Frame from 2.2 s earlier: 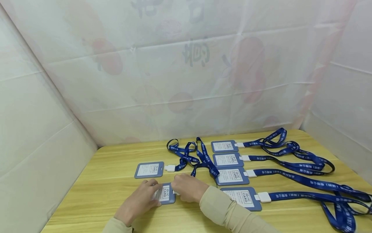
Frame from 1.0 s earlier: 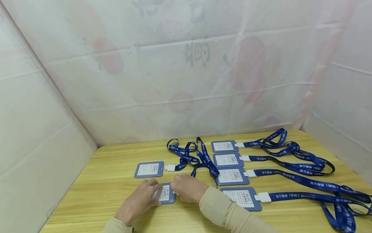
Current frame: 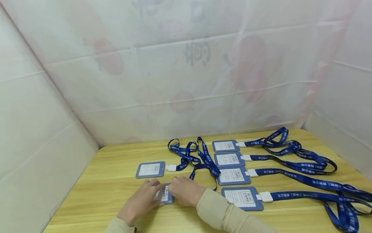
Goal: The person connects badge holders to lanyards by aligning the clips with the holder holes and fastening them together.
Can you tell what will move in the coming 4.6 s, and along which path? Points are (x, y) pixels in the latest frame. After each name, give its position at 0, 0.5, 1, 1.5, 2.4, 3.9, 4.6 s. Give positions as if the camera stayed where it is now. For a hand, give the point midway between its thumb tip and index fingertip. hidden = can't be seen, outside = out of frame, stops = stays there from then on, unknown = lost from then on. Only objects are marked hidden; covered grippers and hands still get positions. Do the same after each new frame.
left hand: (166, 198) (165, 198) (165, 198) (165, 198) (166, 199) (160, 177) (159, 172)
right hand: (176, 197) (177, 197) (179, 197) (180, 196) (179, 195) (176, 175) (175, 171)

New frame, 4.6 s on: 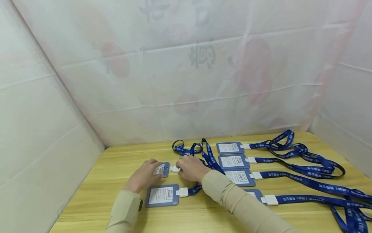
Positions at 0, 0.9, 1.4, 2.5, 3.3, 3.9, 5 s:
blue badge holder: (155, 170) (156, 170) (156, 170) (155, 170) (162, 171) (164, 171) (165, 171)
right hand: (179, 172) (179, 170) (178, 170) (179, 171) (186, 169) stops

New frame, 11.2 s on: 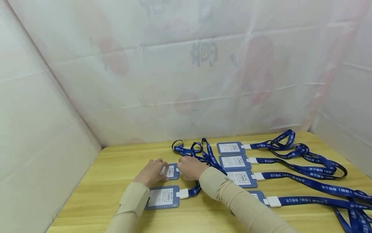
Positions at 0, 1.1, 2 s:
right hand: (184, 175) (184, 175) (183, 165)

